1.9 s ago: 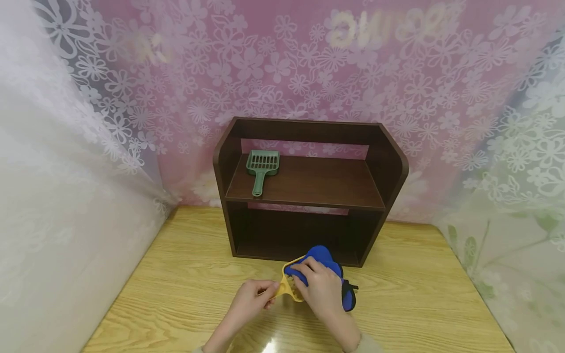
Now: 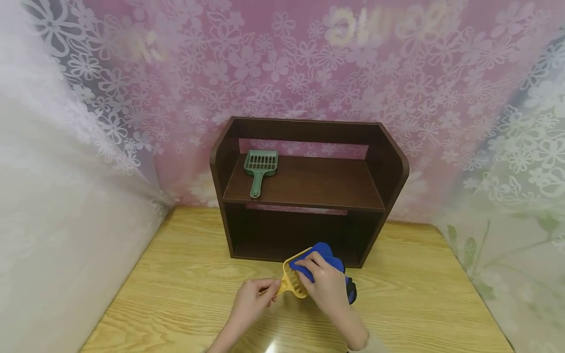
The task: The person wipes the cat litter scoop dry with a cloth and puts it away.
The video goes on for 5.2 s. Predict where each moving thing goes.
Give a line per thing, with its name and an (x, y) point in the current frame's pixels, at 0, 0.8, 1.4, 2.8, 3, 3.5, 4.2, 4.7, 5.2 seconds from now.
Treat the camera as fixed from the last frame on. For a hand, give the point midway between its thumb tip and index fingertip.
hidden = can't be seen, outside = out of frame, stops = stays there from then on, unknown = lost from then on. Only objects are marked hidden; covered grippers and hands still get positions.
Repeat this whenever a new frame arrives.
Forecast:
yellow litter scoop: (294, 278) (295, 289) (290, 273) (296, 274) (290, 264) (296, 272) (300, 275) (290, 258) (308, 274)
blue cloth: (324, 260) (335, 272) (334, 266) (322, 272) (318, 254) (319, 263) (319, 269) (325, 278) (321, 291)
left hand: (285, 289) (286, 295) (277, 287) (285, 284) (284, 278) (289, 281) (293, 284) (278, 275) (289, 285)
right hand: (302, 269) (298, 275) (309, 281) (314, 258) (304, 272) (309, 267) (310, 264) (334, 248) (336, 248)

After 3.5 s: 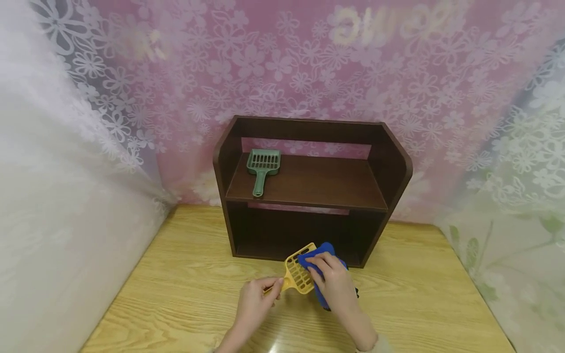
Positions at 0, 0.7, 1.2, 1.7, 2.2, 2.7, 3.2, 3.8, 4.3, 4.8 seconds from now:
yellow litter scoop: (298, 272) (302, 274) (292, 257) (310, 273) (297, 260) (310, 270) (298, 257) (292, 249) (292, 250) (300, 258)
blue cloth: (321, 263) (321, 269) (327, 277) (323, 291) (319, 294) (318, 297) (316, 287) (294, 309) (300, 300) (317, 282)
left hand: (291, 280) (295, 283) (280, 274) (291, 284) (282, 274) (291, 279) (286, 272) (284, 272) (286, 270) (290, 277)
right hand: (311, 266) (312, 264) (337, 248) (338, 248) (336, 259) (337, 253) (338, 256) (305, 275) (318, 272) (339, 251)

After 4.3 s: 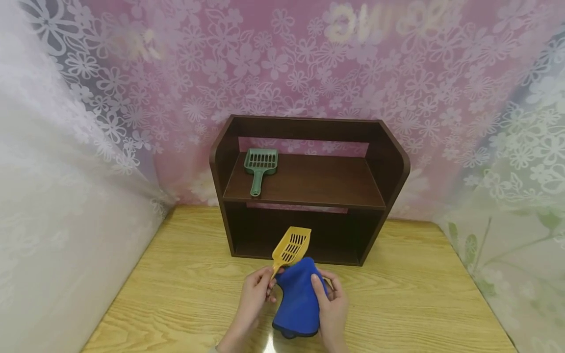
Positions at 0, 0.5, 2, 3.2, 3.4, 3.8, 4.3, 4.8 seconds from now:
yellow litter scoop: (290, 249) (298, 258) (301, 280) (309, 295) (300, 290) (312, 297) stops
blue cloth: (298, 299) (316, 281) (335, 283) (336, 285) (340, 289) (331, 280) (343, 288) (342, 294)
left hand: (284, 270) (288, 276) (281, 281) (291, 289) (284, 286) (295, 291) stops
right hand: (316, 271) (337, 250) (338, 250) (317, 263) (329, 262) (316, 265) (327, 263) (319, 266)

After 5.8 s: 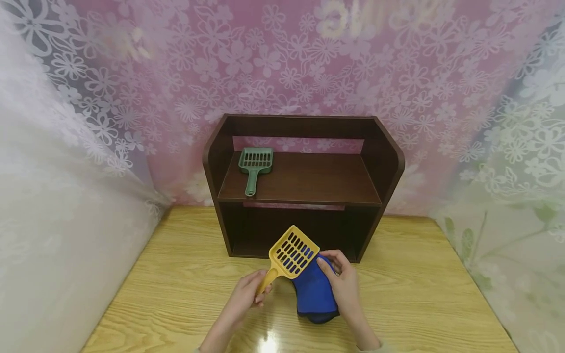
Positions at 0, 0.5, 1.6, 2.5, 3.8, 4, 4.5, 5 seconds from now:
yellow litter scoop: (290, 255) (291, 254) (276, 243) (291, 237) (296, 166) (298, 166) (301, 168) hidden
blue cloth: (315, 289) (316, 285) (324, 285) (332, 283) (325, 291) (325, 291) (325, 292) hidden
left hand: (276, 275) (280, 274) (268, 263) (274, 256) (303, 182) stops
right hand: (324, 256) (329, 254) (340, 260) (349, 259) (343, 265) stops

